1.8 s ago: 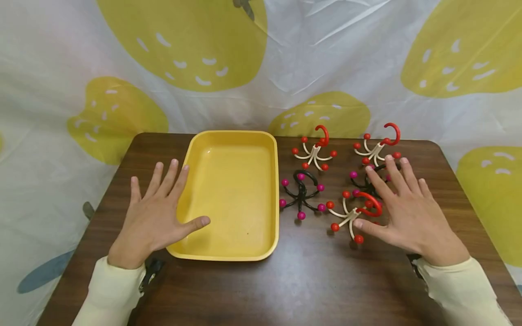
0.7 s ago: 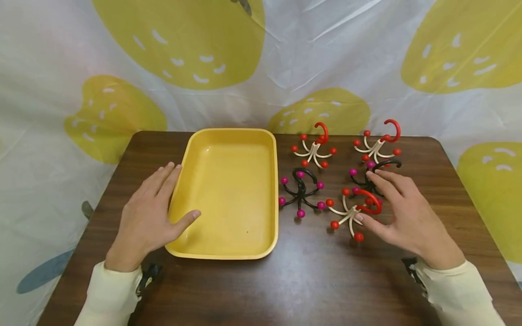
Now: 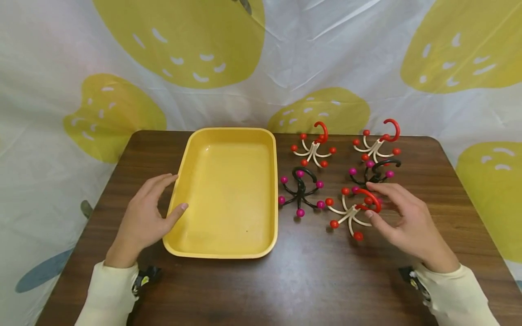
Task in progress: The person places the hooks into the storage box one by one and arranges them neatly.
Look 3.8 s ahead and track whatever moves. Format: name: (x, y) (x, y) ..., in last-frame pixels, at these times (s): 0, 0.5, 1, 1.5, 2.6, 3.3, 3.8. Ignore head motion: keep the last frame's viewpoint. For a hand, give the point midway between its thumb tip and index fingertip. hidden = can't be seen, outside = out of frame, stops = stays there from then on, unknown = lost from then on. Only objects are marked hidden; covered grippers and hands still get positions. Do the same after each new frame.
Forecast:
cream hook hanger with red top and red ball tips: (352, 212) (352, 212) (353, 211) (352, 211) (359, 208) (354, 195) (337, 184)
right hand: (364, 197) (365, 200) (368, 199) (369, 196) (380, 186) (379, 169) (360, 156)

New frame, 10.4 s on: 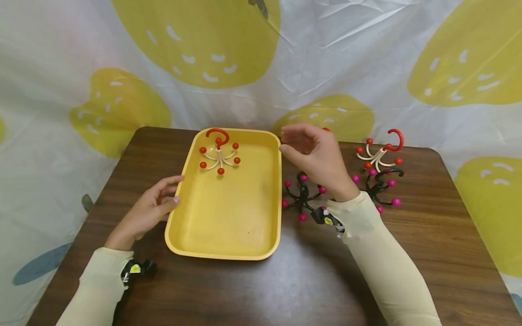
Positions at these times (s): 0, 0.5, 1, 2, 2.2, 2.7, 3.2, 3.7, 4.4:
black hook hanger with pink ball tips: (303, 193) (303, 193) (303, 193) (306, 193) (306, 192) (307, 189) (309, 183) (313, 173) (297, 159)
right hand: (282, 142) (300, 157) (306, 171) (308, 175) (308, 174) (309, 170) (311, 165) (314, 155) (301, 136)

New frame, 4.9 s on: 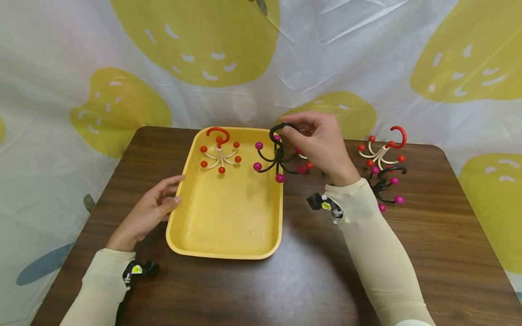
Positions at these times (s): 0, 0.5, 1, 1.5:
black hook hanger with pink ball tips: (279, 152) (267, 147) (259, 149) (255, 152)
right hand: (283, 127) (269, 123) (259, 125) (254, 129)

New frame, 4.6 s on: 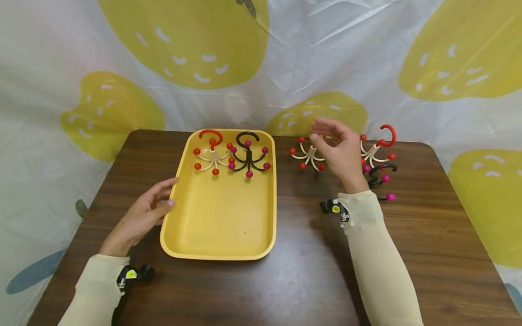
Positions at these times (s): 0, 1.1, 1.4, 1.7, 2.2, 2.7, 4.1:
cream hook hanger with red top and red ball tips: (312, 151) (313, 151) (313, 151) (312, 150) (310, 151) (311, 151) (296, 154)
right hand: (312, 130) (322, 135) (320, 135) (320, 134) (320, 135) (320, 133) (312, 132)

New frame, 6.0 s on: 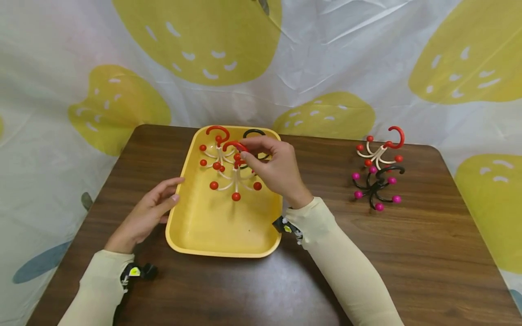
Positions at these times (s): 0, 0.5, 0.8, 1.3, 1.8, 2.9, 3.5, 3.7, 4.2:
cream hook hanger with red top and red ball tips: (236, 174) (226, 177) (221, 179) (215, 180) stops
right hand: (244, 150) (231, 155) (225, 158) (216, 160) (214, 162) (222, 162) (240, 164) (254, 168) (293, 170)

